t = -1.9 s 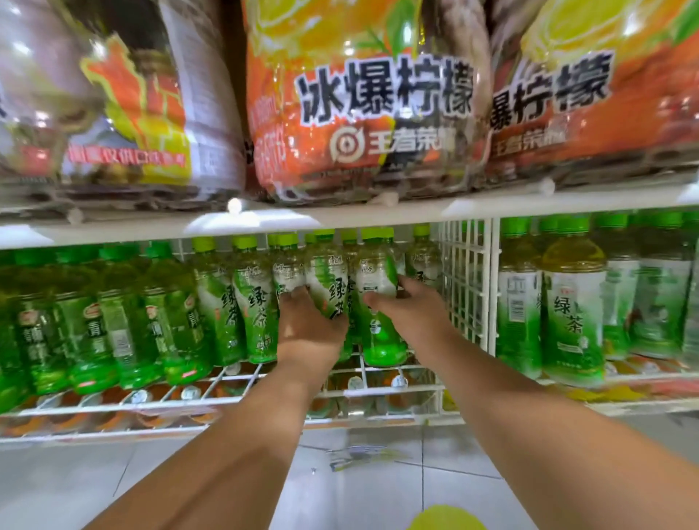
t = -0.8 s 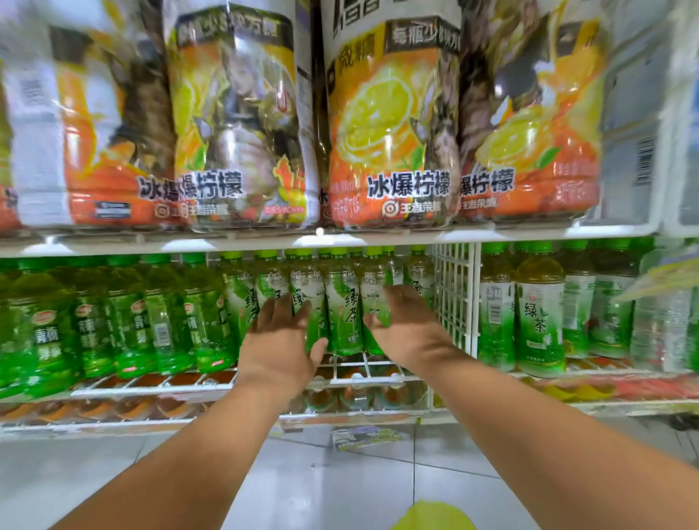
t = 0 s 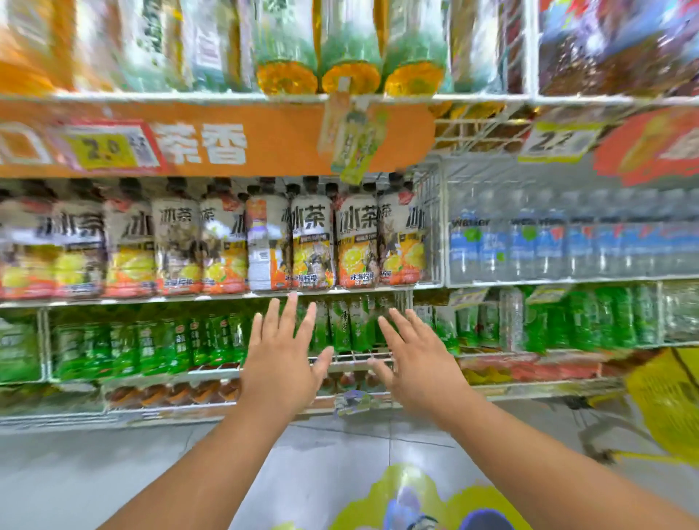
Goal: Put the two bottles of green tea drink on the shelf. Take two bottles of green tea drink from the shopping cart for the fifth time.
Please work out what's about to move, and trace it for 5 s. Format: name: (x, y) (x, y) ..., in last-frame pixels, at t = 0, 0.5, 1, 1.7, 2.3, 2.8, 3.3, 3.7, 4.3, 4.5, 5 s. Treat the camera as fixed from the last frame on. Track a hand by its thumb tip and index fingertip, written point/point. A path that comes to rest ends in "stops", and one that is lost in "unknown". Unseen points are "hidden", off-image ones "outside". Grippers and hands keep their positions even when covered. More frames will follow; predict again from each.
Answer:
left hand: (330, 344)/(309, 302) (518, 507)/(433, 391) outside outside outside outside outside outside outside outside outside/(693, 401)
right hand: (370, 355)/(383, 312) (560, 504)/(533, 385) outside unknown

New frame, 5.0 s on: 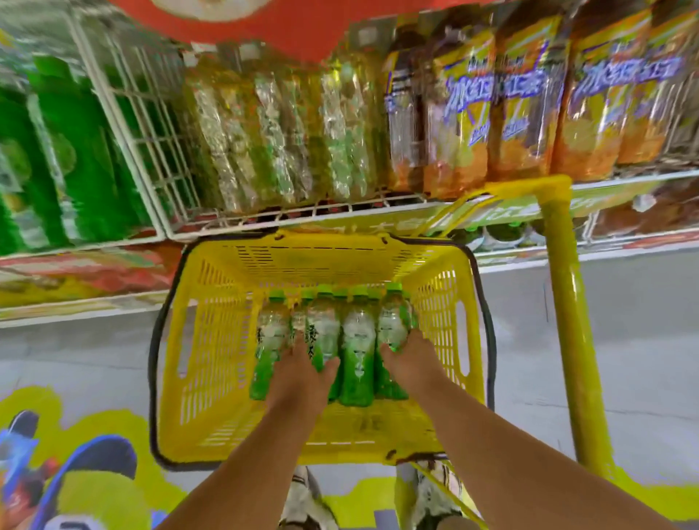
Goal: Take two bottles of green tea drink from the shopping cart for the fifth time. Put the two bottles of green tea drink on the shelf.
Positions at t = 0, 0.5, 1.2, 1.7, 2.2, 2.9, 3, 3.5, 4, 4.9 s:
right hand: (382, 347)/(402, 340) (389, 356)/(396, 355) unknown

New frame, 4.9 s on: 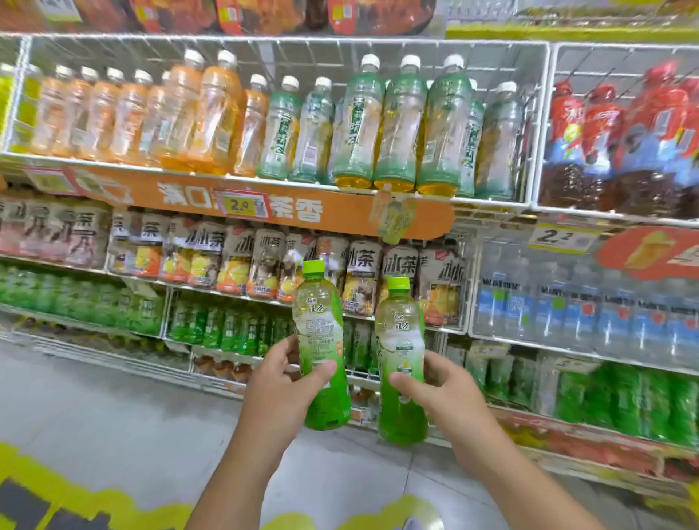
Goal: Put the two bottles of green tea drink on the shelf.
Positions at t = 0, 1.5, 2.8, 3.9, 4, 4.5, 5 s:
green tea bottle: (320, 345) (351, 358) (369, 348) (424, 346) (423, 348) (424, 350) (422, 355)
green tea bottle: (401, 360) (404, 353) (411, 348) stops
left hand: (332, 364)/(317, 337) (355, 371)/(349, 356) (375, 357)/(363, 346) (357, 364)/(351, 340) (358, 364)/(351, 340) (354, 365)/(348, 339) (352, 363)/(344, 339)
right hand: (392, 375)/(394, 356) (397, 359)/(404, 358) (371, 348)/(370, 350) (414, 350)/(429, 355) (414, 353)/(431, 355) (417, 357)/(435, 352) (385, 370)/(399, 353)

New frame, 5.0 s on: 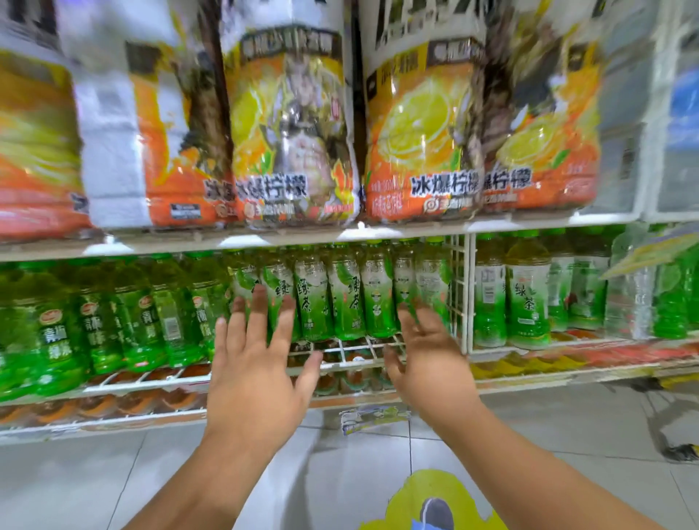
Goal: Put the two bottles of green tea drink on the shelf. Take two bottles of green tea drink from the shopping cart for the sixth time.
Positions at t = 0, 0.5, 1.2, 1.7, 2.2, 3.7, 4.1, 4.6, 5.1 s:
left hand: (311, 355)/(281, 305) (345, 527)/(280, 398) unknown
right hand: (384, 345)/(399, 303) (426, 510)/(428, 373) unknown

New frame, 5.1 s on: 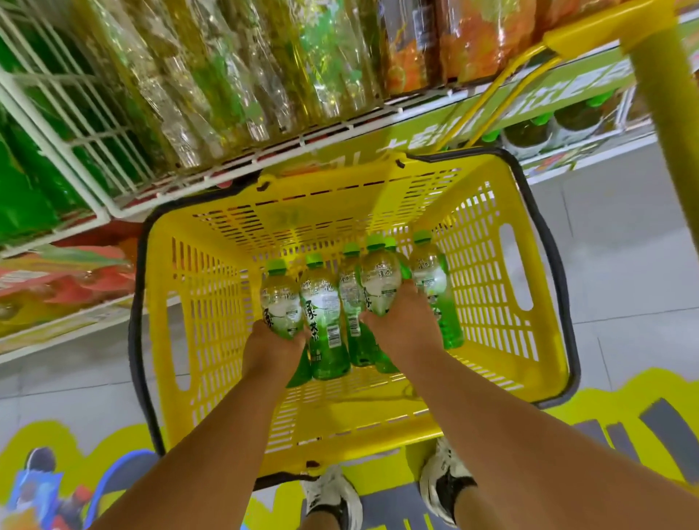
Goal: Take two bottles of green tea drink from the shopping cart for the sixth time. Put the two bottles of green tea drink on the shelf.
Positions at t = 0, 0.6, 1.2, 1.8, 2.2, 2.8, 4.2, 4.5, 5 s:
green tea bottle: (382, 303) (416, 311) hidden hidden hidden hidden hidden hidden hidden
right hand: (363, 313)/(399, 293) (381, 315)/(410, 293) unknown

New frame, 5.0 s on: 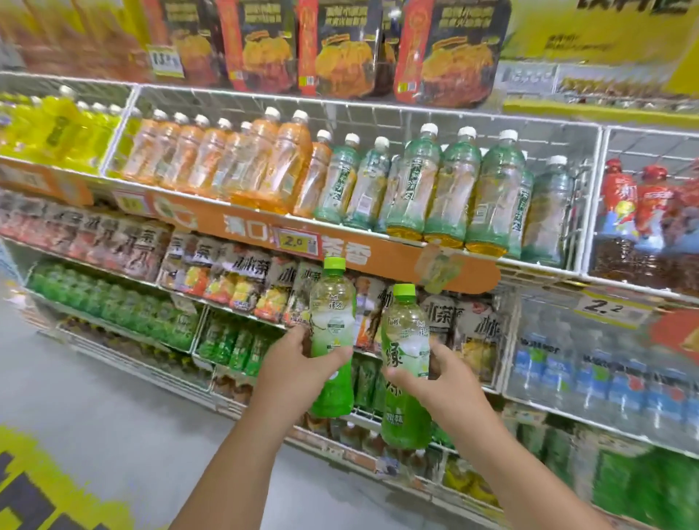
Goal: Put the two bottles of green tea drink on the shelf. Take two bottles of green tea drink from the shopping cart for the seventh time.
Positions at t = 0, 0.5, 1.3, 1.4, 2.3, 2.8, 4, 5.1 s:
green tea bottle: (332, 338) (325, 379) (343, 383) (347, 376) (354, 378) (354, 380) (354, 380) hidden
green tea bottle: (405, 366) (370, 392) (372, 392) (373, 386) (372, 383) (371, 386) (371, 386) hidden
left hand: (354, 345)/(329, 328) (335, 394)/(325, 383) (353, 389)/(341, 388) (355, 383)/(344, 384) (360, 386)/(343, 370) (345, 390)/(340, 369) (300, 489)/(300, 423) unknown
right hand: (384, 363)/(423, 325) (356, 404)/(366, 386) (363, 393)/(371, 389) (364, 388)/(374, 385) (363, 383)/(378, 385) (370, 390)/(384, 378) outside/(394, 472) unknown

